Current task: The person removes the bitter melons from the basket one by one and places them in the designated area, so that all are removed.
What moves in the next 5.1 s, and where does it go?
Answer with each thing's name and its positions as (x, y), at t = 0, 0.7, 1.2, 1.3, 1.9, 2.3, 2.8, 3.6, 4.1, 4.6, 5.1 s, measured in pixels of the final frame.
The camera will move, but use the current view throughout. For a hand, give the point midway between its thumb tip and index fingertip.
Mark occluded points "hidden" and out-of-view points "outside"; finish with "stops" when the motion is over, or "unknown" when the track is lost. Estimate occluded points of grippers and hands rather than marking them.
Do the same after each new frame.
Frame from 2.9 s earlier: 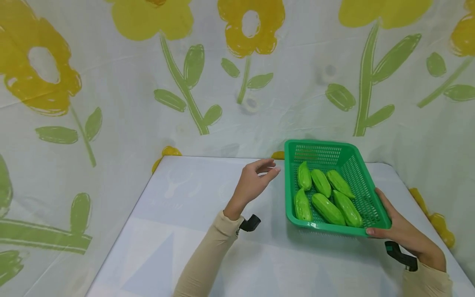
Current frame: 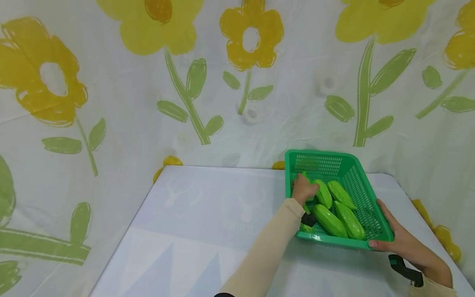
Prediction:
green bitter melon: (307, 186) (310, 186) (311, 187) (312, 188) (312, 186) (313, 184) (315, 179) (313, 172) (309, 170) (300, 169) (289, 169)

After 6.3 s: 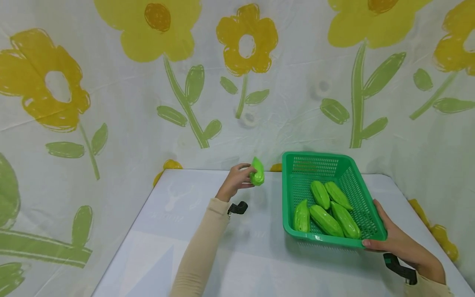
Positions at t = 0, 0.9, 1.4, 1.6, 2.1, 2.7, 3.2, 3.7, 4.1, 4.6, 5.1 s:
green bitter melon: (257, 172) (241, 180) (237, 187) (235, 189) (231, 193) (231, 195) stops
left hand: (252, 167) (236, 177) (232, 184) (229, 185) (227, 190) (227, 192) (227, 192) (226, 192) (223, 190) (223, 184) (234, 173)

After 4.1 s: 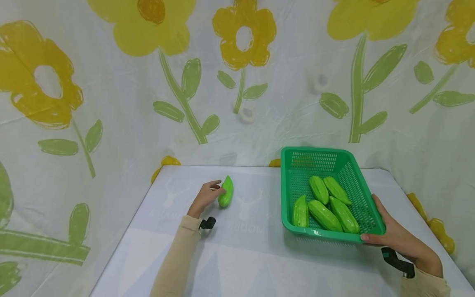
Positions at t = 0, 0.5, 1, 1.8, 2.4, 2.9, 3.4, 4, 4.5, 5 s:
left hand: (221, 186) (221, 180) (232, 169) (252, 156) (275, 154) (290, 157) (301, 159) (314, 164) (314, 171) (310, 174)

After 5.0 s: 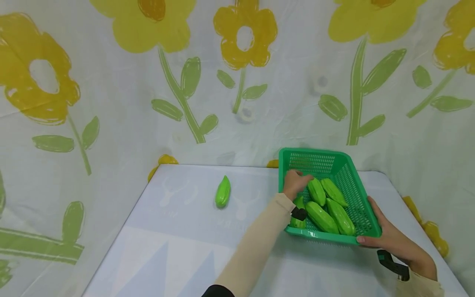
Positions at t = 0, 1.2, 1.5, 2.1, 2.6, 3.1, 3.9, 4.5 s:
green bitter melon: (316, 191) (318, 191) (318, 191) (319, 192) (319, 189) (322, 187) (325, 182) (324, 179)
left hand: (308, 176) (316, 189) (317, 191) (317, 188) (318, 185) (319, 180) (322, 176) (321, 173)

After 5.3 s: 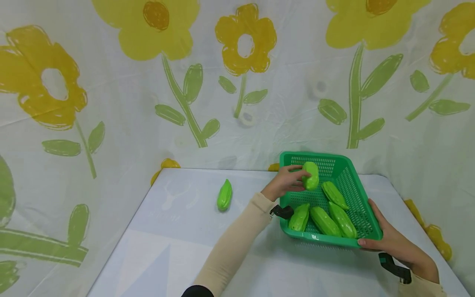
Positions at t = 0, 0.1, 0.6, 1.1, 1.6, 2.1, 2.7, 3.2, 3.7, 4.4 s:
green bitter melon: (310, 176) (308, 176) (294, 173) (282, 172) (269, 174) (258, 179) (251, 187) (249, 192) (249, 195) (249, 196)
left hand: (306, 170) (304, 170) (289, 168) (277, 167) (265, 169) (254, 175) (246, 183) (244, 189) (245, 193) (244, 193)

